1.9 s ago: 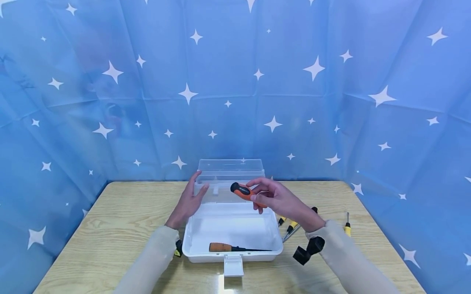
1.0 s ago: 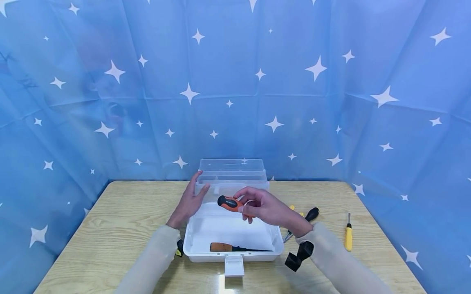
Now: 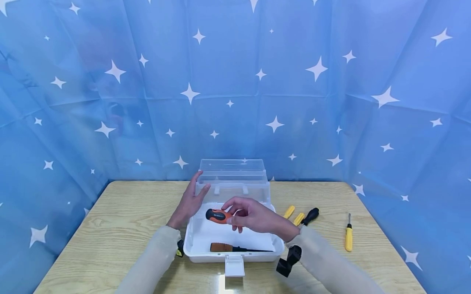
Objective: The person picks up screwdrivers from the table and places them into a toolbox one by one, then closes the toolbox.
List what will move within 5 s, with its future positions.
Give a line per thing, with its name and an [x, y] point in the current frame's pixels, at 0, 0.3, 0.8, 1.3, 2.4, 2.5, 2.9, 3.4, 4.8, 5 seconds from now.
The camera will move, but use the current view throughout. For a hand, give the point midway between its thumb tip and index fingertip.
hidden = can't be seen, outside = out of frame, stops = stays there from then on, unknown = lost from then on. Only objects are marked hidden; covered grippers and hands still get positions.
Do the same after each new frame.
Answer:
orange and black screwdriver: [223, 217] [221, 220] [218, 227] [218, 234] [219, 246] stops
right hand: [230, 216] [228, 219] [225, 226] [225, 234] [225, 245] [225, 246] [226, 248] stops

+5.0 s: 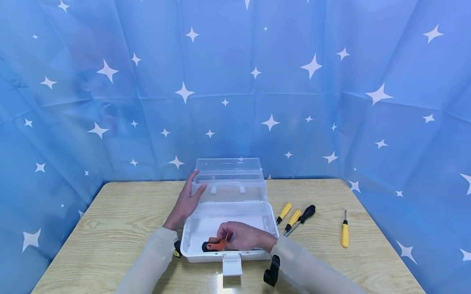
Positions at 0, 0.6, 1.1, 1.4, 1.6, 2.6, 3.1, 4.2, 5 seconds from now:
right hand: [226, 246] [225, 244] [225, 244] [226, 243] [225, 243] [228, 243] [232, 243] [248, 232] [264, 221]

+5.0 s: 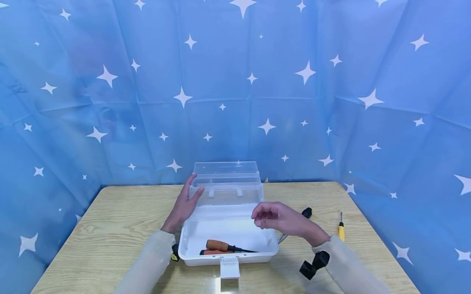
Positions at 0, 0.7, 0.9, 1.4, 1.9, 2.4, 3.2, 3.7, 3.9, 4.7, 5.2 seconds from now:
black screwdriver with yellow cap: [305, 214] [305, 214] [305, 214] [305, 214] [305, 214] [298, 221] [299, 222] [300, 223] stops
right hand: [261, 222] [281, 209] [287, 207] [299, 206] [310, 207] [312, 210] [315, 210] [313, 211] [313, 211] [316, 210] [318, 209]

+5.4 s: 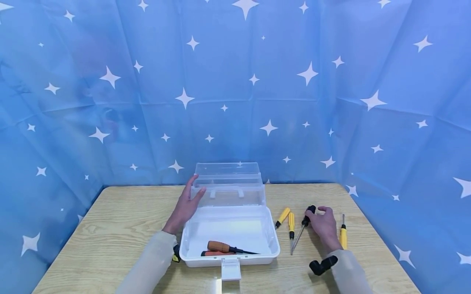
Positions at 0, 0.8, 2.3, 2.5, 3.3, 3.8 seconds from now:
black screwdriver with yellow cap: [305, 222] [305, 219] [306, 209] [305, 207] [300, 204] [295, 201]
right hand: [320, 210] [319, 207] [313, 195] [311, 193] [303, 190] [296, 188]

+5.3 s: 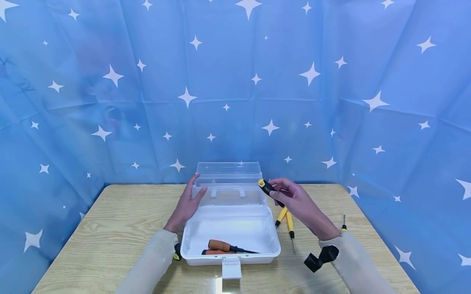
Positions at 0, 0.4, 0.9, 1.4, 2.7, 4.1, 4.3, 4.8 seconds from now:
black screwdriver with yellow cap: [275, 198] [265, 196] [256, 201] [247, 206] [228, 222] [221, 239] [220, 240] [218, 244]
right hand: [275, 189] [267, 193] [257, 198] [247, 203] [229, 221] [222, 238] [220, 239] [218, 243]

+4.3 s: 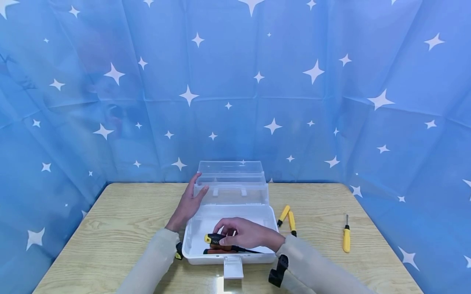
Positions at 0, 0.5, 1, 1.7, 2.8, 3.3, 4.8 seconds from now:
wooden-handled screwdriver: [232, 248] hidden hidden hidden hidden hidden [240, 233]
right hand: [222, 239] [220, 242] [222, 242] [222, 245] [223, 247] [223, 246] [237, 234]

